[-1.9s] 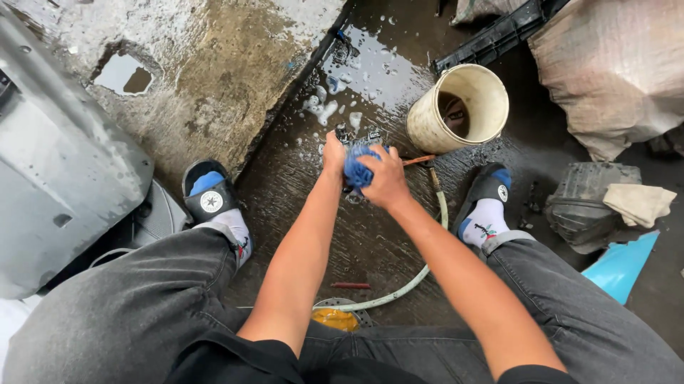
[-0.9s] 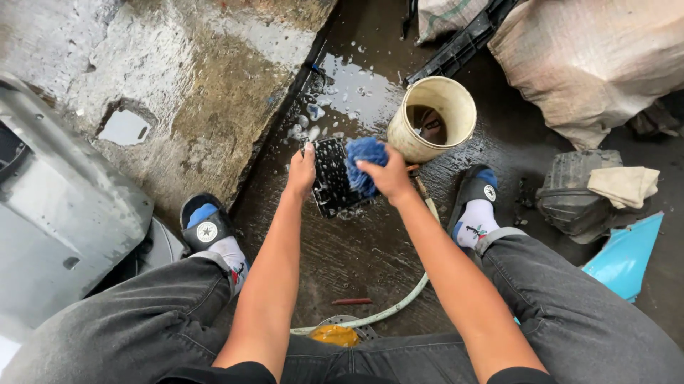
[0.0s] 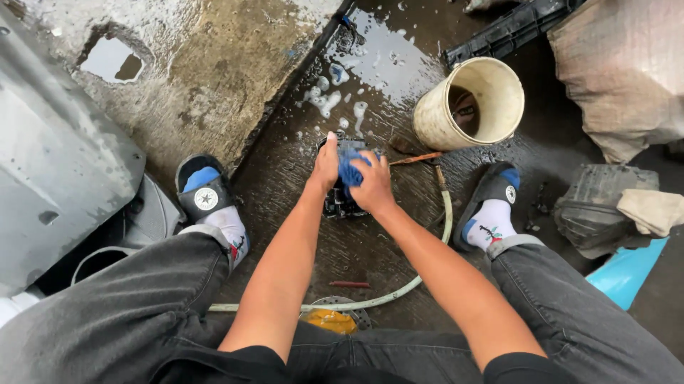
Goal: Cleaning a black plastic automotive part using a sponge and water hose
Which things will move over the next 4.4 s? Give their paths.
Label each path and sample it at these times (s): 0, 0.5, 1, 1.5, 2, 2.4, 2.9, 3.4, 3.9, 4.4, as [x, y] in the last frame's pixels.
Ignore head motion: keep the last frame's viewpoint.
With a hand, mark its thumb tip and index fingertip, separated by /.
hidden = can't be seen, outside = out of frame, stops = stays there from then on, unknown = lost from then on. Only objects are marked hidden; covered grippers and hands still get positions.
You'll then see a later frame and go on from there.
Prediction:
black plastic automotive part: [343, 187] [346, 191] [343, 194] [343, 182] [348, 172] [348, 172] [368, 177] [371, 163] [357, 176] [355, 175]
blue microfiber sponge: [354, 167] [350, 159] [348, 159] [347, 182] [357, 192] [361, 187] [418, 180] [418, 156] [367, 139] [368, 150]
left hand: [333, 132]/[343, 143] [336, 142]/[328, 146] [335, 140]/[331, 149] [335, 144]/[333, 154] [336, 141]/[333, 149] [337, 141]/[333, 150] [369, 206]/[345, 176] [367, 147]/[351, 151] [362, 139]/[365, 153] [355, 139]/[353, 147]
right hand: [351, 180]/[348, 165] [347, 150]/[355, 135] [343, 149]/[350, 151] [347, 174]/[355, 171] [355, 196]/[364, 182] [352, 195]/[363, 176] [409, 166]/[401, 166] [427, 138]/[425, 134] [366, 151]/[369, 133] [365, 159]/[365, 138]

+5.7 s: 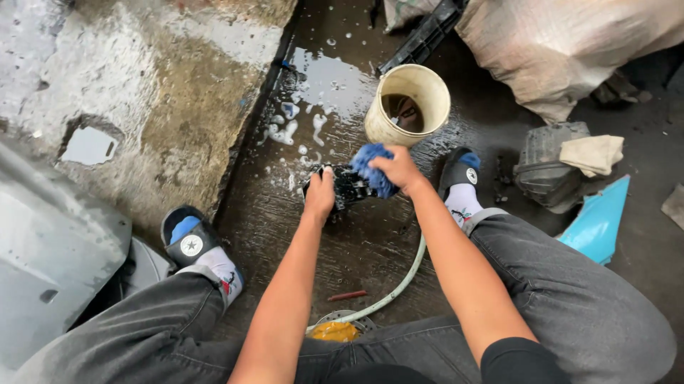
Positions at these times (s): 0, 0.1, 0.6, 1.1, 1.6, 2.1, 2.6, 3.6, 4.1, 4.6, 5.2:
black plastic automotive part: [344, 187] [349, 187] [340, 195] [338, 207] [310, 195] [322, 195] [329, 183] [317, 165] [330, 171] [333, 178] [338, 180]
blue microfiber sponge: [373, 169] [394, 155] [370, 187] [341, 174] [370, 168] [378, 165] [365, 167] [324, 178] hidden hidden [306, 188]
left hand: [330, 168]/[323, 178] [329, 168]/[321, 176] [340, 173]/[324, 178] [323, 167]/[325, 181] [336, 179]/[321, 183] [368, 182]/[342, 179] [292, 165]/[289, 163] [306, 168]/[303, 140] [311, 172]/[320, 142] [313, 176]/[324, 148] [310, 159]/[306, 149]
right hand: [365, 165]/[367, 161] [388, 148]/[391, 146] [367, 171]/[375, 172] [336, 183]/[335, 169] [367, 159]/[378, 155] [373, 150]/[384, 149] [355, 159]/[364, 152] [337, 203]/[322, 173] [334, 190]/[334, 187] [341, 199]/[338, 194] [300, 220]/[312, 172]

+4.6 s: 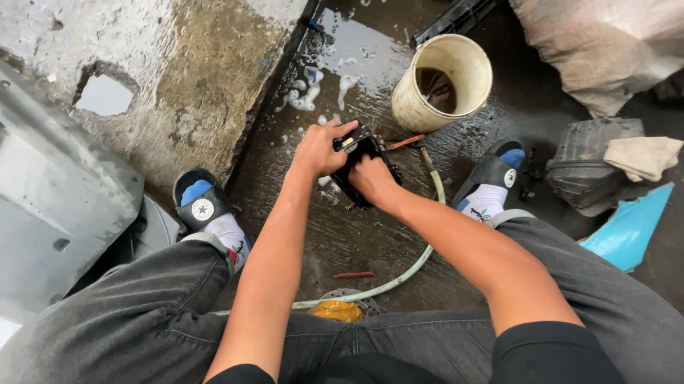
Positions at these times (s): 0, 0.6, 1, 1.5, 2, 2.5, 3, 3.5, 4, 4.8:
black plastic automotive part: [361, 158] [365, 159] [371, 177] [371, 165] [375, 162] [362, 179] [352, 171] [356, 150] [351, 140] [340, 148]
blue microfiber sponge: hidden [331, 165] [333, 179] [339, 157] [339, 157] [345, 137] [180, 53] [170, 71] stops
pale green water hose with brass nozzle: [425, 256] [425, 256] [425, 256] [425, 256] [425, 256] [425, 256] [425, 256] [425, 256] [442, 252] [437, 250]
left hand: [340, 153]/[355, 124] [338, 134]/[333, 123] [334, 152]/[331, 154] [330, 149]/[330, 145] [330, 152]/[327, 149] [324, 151]/[326, 152] [331, 145]/[324, 146] [314, 139]/[312, 139] [316, 122]/[312, 114] [385, 104]/[383, 108]
right hand: [364, 178]/[361, 173] [321, 198]/[338, 148] [332, 203]/[337, 178] [334, 166]/[343, 147] [349, 168]/[339, 163] [360, 138]/[357, 123] [173, 43]/[183, 43] [425, 118]/[421, 124] [427, 173]/[435, 165] [390, 146]/[399, 137]

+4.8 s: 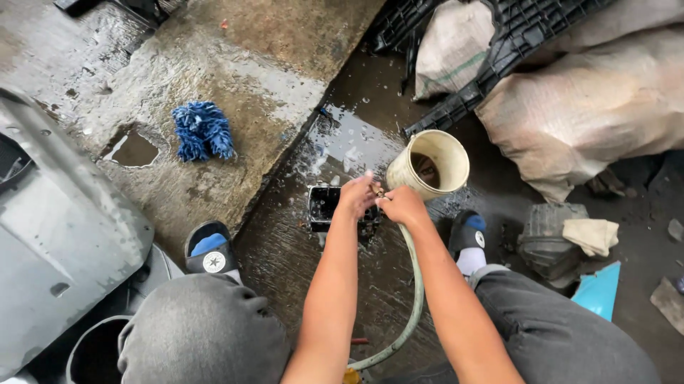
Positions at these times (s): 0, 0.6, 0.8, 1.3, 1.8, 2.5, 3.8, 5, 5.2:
pale green water hose with brass nozzle: [418, 293] [421, 294] [422, 290] [412, 287] [408, 271] [395, 254] [418, 277] [403, 267] [419, 264]
left hand: [370, 174]/[367, 178] [334, 156]/[342, 156] [346, 162]/[352, 161] [380, 193]/[384, 192] [389, 187]/[393, 186] [365, 177]/[370, 176] [348, 241]/[342, 218] [346, 230]/[345, 224] [348, 210]/[347, 205]
right hand: [378, 204]/[384, 199] [374, 226]/[378, 223] [380, 217]/[381, 216] [380, 214]/[392, 207] [384, 152]/[384, 156] [364, 156]/[366, 154] [390, 210]/[388, 201] [364, 204]/[359, 197] [390, 199]/[382, 188]

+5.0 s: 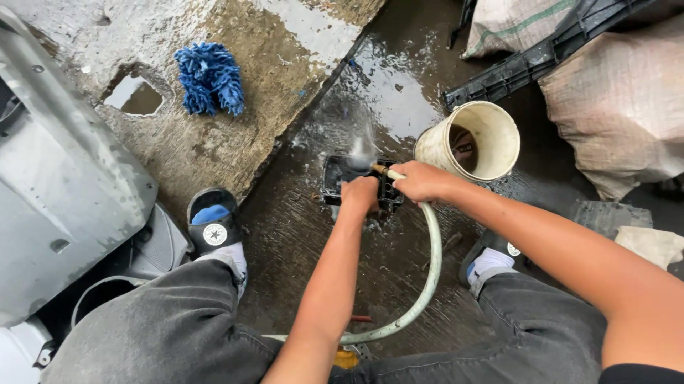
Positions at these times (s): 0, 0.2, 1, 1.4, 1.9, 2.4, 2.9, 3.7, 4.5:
black plastic automotive part: [358, 179] [359, 168] [362, 150] [359, 151] [359, 151] [359, 151] [359, 151] [359, 151] [352, 154]
pale green water hose with brass nozzle: [434, 267] [452, 271] [433, 271] [432, 271] [434, 270] [433, 268] [431, 264] [418, 266] [425, 282]
left hand: [372, 205]/[371, 198] [377, 184]/[377, 177] [335, 134]/[339, 129] [365, 153]/[362, 167] [390, 156]/[394, 159] [387, 159]/[392, 161] [357, 144]/[360, 153] [301, 160]/[303, 155] [319, 176]/[313, 170]
right hand: [397, 183]/[392, 172] [429, 183]/[422, 166] [404, 177]/[400, 159] [398, 182]/[393, 168] [405, 182]/[401, 167] [403, 179]/[399, 162] [401, 180]/[399, 160] [379, 181]/[374, 157] [378, 200]/[367, 184]

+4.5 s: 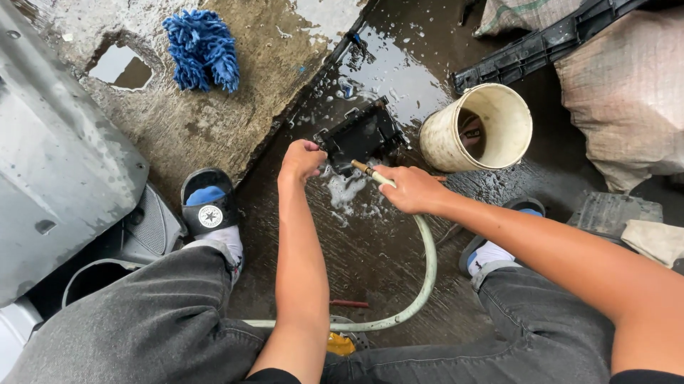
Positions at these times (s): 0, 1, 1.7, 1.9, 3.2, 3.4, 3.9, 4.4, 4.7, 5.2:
black plastic automotive part: [359, 135] [377, 134] [377, 127] [380, 133] [373, 144] [374, 143] [407, 85] [395, 93] [400, 97] [409, 98]
pale green water hose with brass nozzle: [431, 272] [435, 251] [446, 243] [449, 246] [447, 246] [447, 249] [462, 242] [457, 239] [454, 244] [447, 241]
left hand: [323, 157]/[317, 150] [366, 135]/[368, 103] [379, 140]/[343, 105] [383, 144]/[343, 113] [415, 121]/[415, 129] [408, 134]/[358, 111] [410, 125]/[384, 92] [392, 131]/[378, 83] [395, 133]/[388, 89] [408, 137]/[397, 93]
right hand: [386, 185]/[374, 167] [431, 148]/[431, 127] [448, 137]/[447, 111] [445, 140]/[441, 113] [438, 157]/[444, 161] [441, 151]/[438, 148] [467, 134]/[465, 111] [454, 141]/[449, 114] [448, 142]/[444, 118] [463, 131]/[465, 113]

